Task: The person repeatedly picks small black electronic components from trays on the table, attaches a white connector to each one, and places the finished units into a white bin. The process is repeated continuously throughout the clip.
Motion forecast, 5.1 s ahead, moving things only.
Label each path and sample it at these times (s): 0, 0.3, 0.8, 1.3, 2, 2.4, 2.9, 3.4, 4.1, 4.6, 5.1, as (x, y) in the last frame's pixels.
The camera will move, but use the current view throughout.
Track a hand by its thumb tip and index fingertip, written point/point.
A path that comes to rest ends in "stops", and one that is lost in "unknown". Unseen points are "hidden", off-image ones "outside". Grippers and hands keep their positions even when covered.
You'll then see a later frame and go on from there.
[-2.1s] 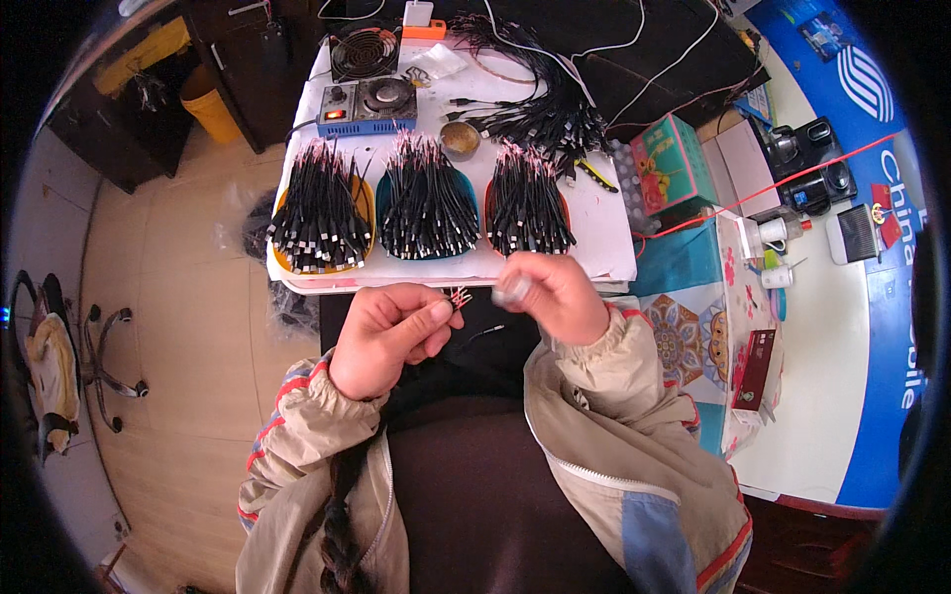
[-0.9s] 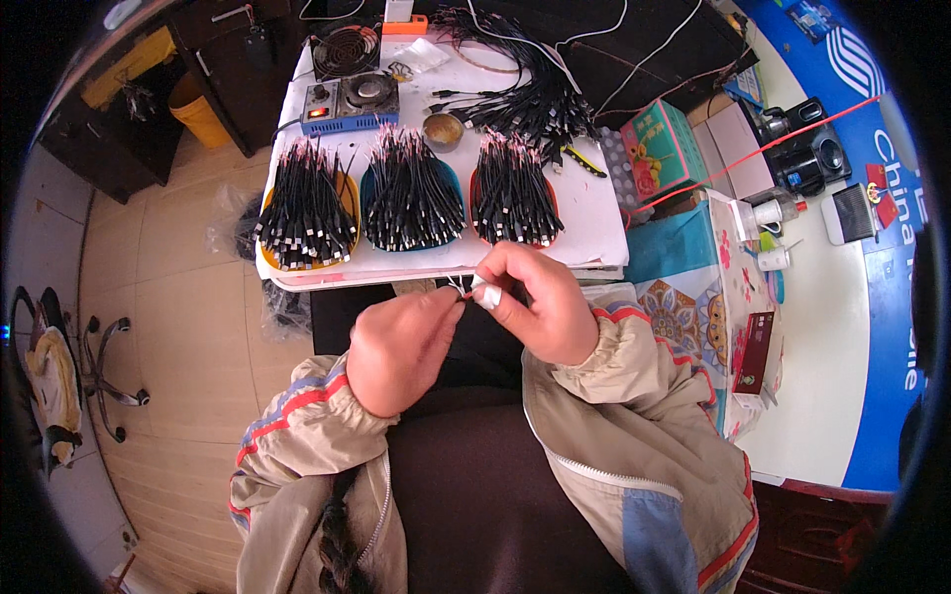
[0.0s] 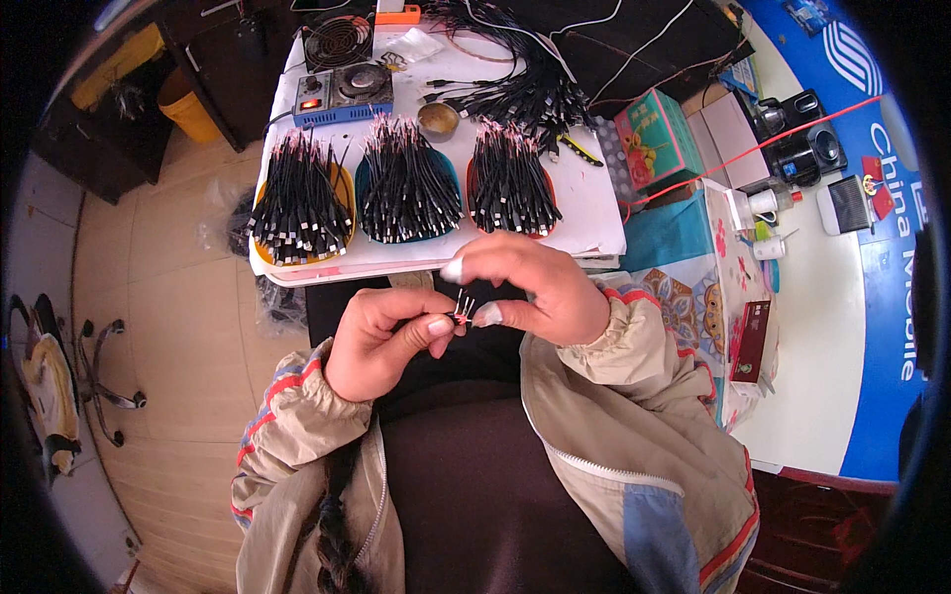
black cable bundle with stripped wire ends: (459, 315) (451, 304) (439, 304) (443, 310) (453, 307) (459, 311) (460, 318) (472, 326) (432, 326) (419, 266) (440, 118)
left hand: (449, 322)/(457, 328) (441, 310)/(450, 307) (421, 303)/(436, 304) (430, 312)/(440, 310) (444, 309)/(451, 307) (447, 310)/(456, 305) (445, 314)/(460, 315) (449, 330)/(464, 318) (416, 336)/(425, 319) (412, 271)/(415, 247) (442, 119)/(438, 116)
right hand: (479, 309)/(474, 281) (480, 308)/(479, 292) (477, 314)/(470, 276) (485, 289)/(488, 268) (481, 306)/(474, 290) (477, 312)/(475, 301) (479, 323)/(487, 300) (483, 318)/(478, 314) (462, 333)/(453, 315) (488, 304)/(491, 293) (464, 325)/(467, 321)

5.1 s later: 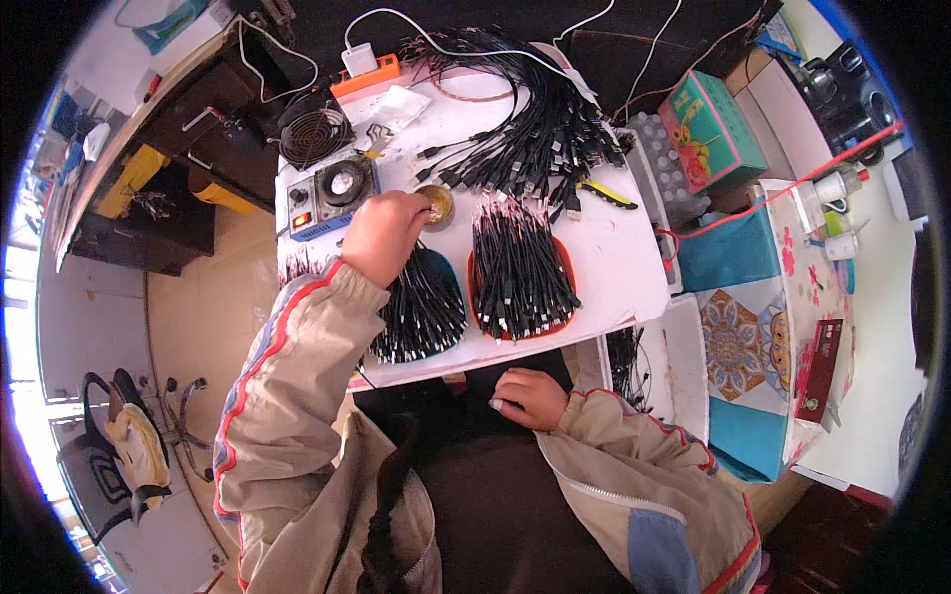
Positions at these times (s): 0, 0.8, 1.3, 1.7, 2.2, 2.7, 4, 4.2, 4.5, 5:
black cable bundle with stripped wire ends: (426, 212) (436, 208) (424, 204) (332, 199) (322, 195) (324, 191) (754, 397) (673, 360) hidden hidden
left hand: (428, 215)/(424, 209) (437, 208)/(438, 204) (424, 203)/(422, 199) (337, 199)/(332, 191) (323, 194)/(320, 187) (322, 194)/(319, 188) (464, 376)/(472, 353) (429, 379)/(436, 364) (387, 377)/(392, 364) (300, 291)/(287, 293)
right hand: (495, 408)/(499, 402) (491, 406)/(494, 398) (490, 403)/(497, 398) (491, 399)/(497, 395) (492, 402)/(496, 397) (491, 402)/(496, 396) (735, 414)/(727, 414) (661, 373)/(661, 378) (617, 363)/(622, 359) (606, 381)/(609, 381)

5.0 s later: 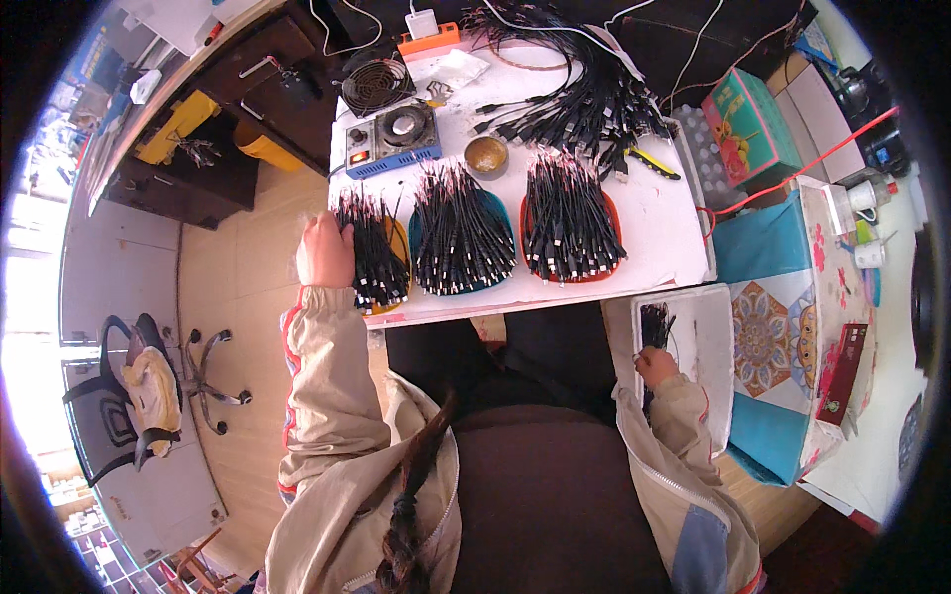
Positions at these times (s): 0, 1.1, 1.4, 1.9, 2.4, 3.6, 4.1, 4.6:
black cable bundle with stripped wire ends: hidden (385, 271) (401, 279) (418, 297) (475, 324) (497, 337) (508, 325) (528, 336)
left hand: (348, 227)/(334, 228) (378, 271)/(393, 270) (398, 281)/(411, 283) (402, 274)/(414, 261) (459, 310)/(469, 299) (486, 341)/(500, 339) (493, 328)/(507, 328) (519, 341)/(531, 333)
right hand: (638, 359)/(640, 360) (507, 220)/(515, 215) (498, 188)/(510, 185) (473, 265)/(481, 255) (486, 333)/(497, 321) (519, 326)/(510, 318) (519, 314)/(509, 307) (536, 317)/(521, 311)

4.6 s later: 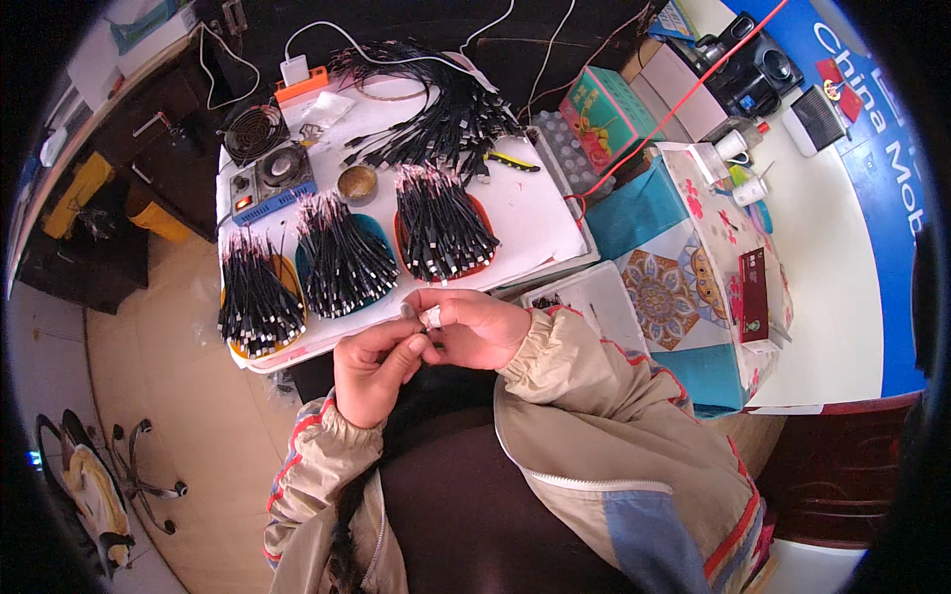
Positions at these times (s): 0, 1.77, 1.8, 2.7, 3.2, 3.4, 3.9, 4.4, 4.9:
black cable bundle with stripped wire ends: (423, 330) (397, 283) (394, 283) (362, 303) (395, 311) (399, 315) (409, 305) (433, 322) (406, 301)
left hand: (417, 336)/(426, 327) (378, 254)/(392, 247) (373, 254)/(387, 247) (354, 277)/(368, 268) (388, 294)/(399, 285) (390, 298)/(404, 289) (395, 309)/(411, 309) (425, 328)/(439, 325) (398, 304)/(408, 306)
right hand: (426, 309)/(411, 309) (416, 299)/(427, 292) (415, 298)/(427, 290) (433, 208)/(447, 208) (413, 266)/(410, 259) (414, 276)/(411, 268) (422, 286)/(416, 285) (432, 308)/(407, 305) (430, 102)/(436, 100)

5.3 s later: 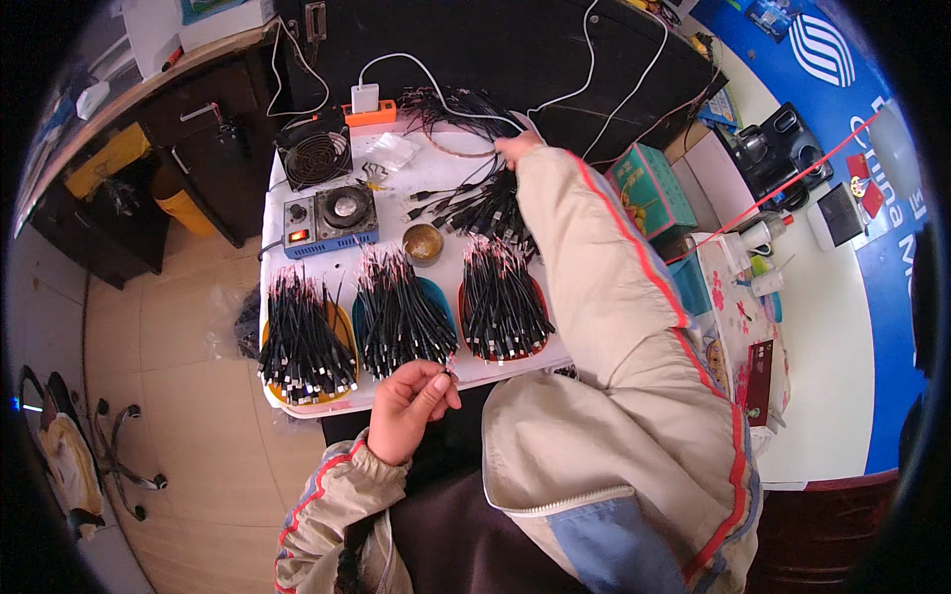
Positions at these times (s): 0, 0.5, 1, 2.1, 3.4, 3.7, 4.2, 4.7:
black cable bundle with stripped wire ends: (449, 373) (433, 377) (405, 414) (481, 418) (488, 427) (483, 419) (476, 419) (468, 429)
left hand: (442, 377)/(451, 379) (419, 347)/(434, 341) (403, 416)/(416, 409) (468, 419)/(486, 417) (481, 433)/(494, 427) (477, 425)/(491, 424) (471, 426)/(483, 428) (461, 436)/(473, 438)
right hand: (495, 144)/(503, 148) (519, 339)/(525, 338) (441, 445)/(434, 425) (504, 407)/(492, 402) (497, 420)/(482, 397) (492, 407)/(474, 380) (500, 393)/(488, 391) (531, 363)/(524, 372)

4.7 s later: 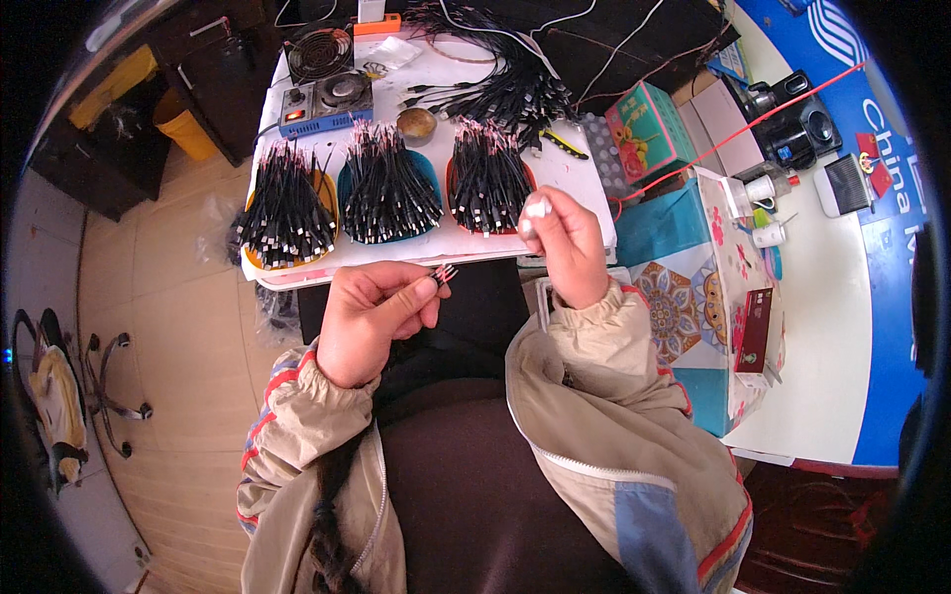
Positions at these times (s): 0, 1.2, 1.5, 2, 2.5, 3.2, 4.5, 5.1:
black cable bundle with stripped wire ends: (441, 276) (464, 287) (466, 282) (466, 284) (464, 298) (453, 305) (452, 295) (453, 295)
left hand: (433, 282)/(447, 289) (453, 297)/(464, 299) (449, 298)/(463, 278) (455, 297)/(456, 284) (452, 306)/(467, 304) (440, 307)/(452, 303) (439, 299)/(451, 289) (442, 299)/(453, 289)
right hand: (514, 212)/(507, 227) (497, 292)/(492, 273) (488, 281)/(477, 285) (484, 287)/(487, 271) (486, 296)/(486, 280) (480, 306)/(475, 290) (479, 301)/(482, 280) (480, 299)/(477, 279)

